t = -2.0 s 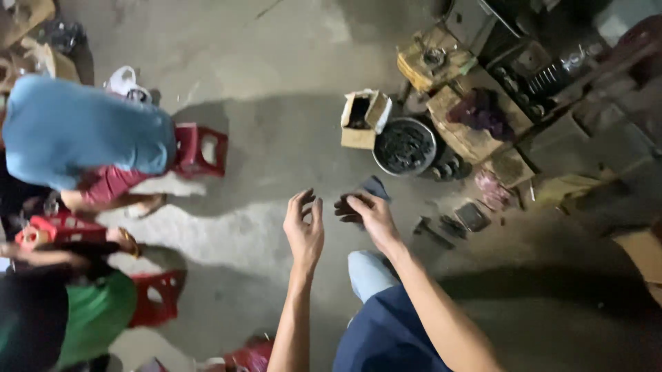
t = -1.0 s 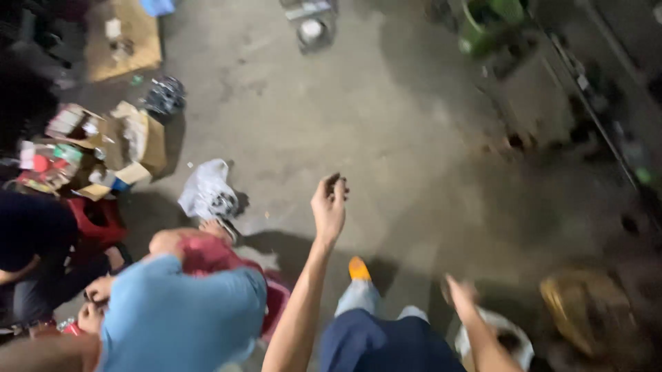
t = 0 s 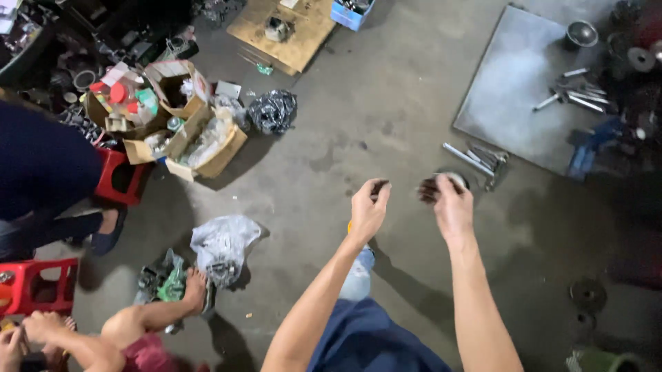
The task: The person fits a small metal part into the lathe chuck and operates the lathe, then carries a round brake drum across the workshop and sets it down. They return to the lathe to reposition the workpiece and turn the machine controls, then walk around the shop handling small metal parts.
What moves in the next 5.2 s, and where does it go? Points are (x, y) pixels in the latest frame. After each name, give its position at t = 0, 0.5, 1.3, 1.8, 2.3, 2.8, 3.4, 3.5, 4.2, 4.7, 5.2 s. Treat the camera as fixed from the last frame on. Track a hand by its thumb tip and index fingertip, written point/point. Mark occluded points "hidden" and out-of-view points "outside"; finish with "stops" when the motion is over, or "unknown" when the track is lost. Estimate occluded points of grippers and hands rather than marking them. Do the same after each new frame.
steel crankshaft with connecting rod: hidden outside outside outside (357, 11) outside outside outside outside outside outside
left hand: (389, 185)/(387, 180) (368, 25)/(374, 31) outside outside (358, 1)/(359, 3) outside outside outside outside outside outside
right hand: (445, 180)/(436, 181) (406, 38)/(397, 39) outside outside/(367, 5) (362, 19)/(363, 21) outside outside outside outside outside outside

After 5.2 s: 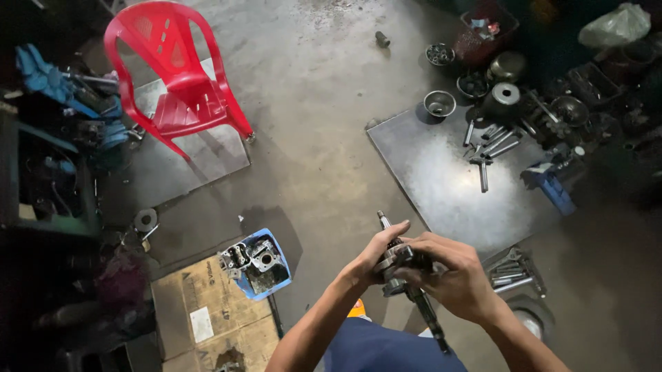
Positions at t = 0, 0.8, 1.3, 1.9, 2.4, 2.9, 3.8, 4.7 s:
steel crankshaft with connecting rod: (401, 271) (408, 259) (405, 257) (474, 212) (509, 134) (467, 129) (457, 123) (457, 123)
short steel cylindrical pin: (439, 107) (439, 107) (439, 107) (439, 107) (439, 107) (439, 107) (450, 104) (657, 86)
left hand: (403, 223)/(425, 248) (393, 235)/(415, 229) (392, 237)/(410, 231) (449, 185)/(470, 199) (483, 127)/(498, 144) (463, 132)/(459, 133) (448, 111)/(445, 108) (633, 105)/(643, 98)
right hand: (399, 273)/(400, 250) (449, 243)/(445, 230) (448, 247)/(444, 235) (514, 190)/(512, 188) (548, 116)/(545, 112) (474, 125)/(477, 127) (473, 124)/(474, 122) (642, 131)/(633, 131)

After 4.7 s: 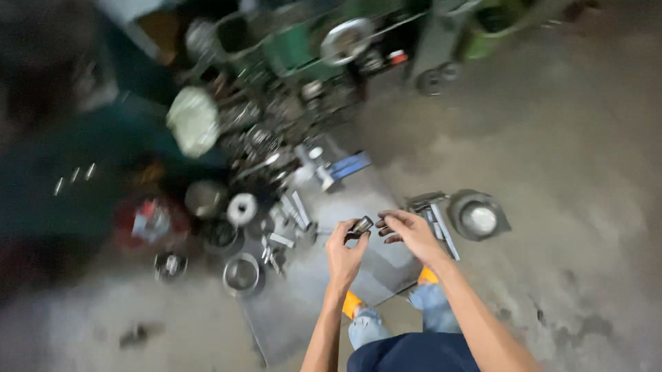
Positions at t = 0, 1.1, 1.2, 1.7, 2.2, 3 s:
short steel cylindrical pin: (361, 226) outside outside outside outside outside
left hand: (368, 234)/(360, 221) outside outside outside outside outside
right hand: (391, 218)/(382, 215) outside outside outside outside outside

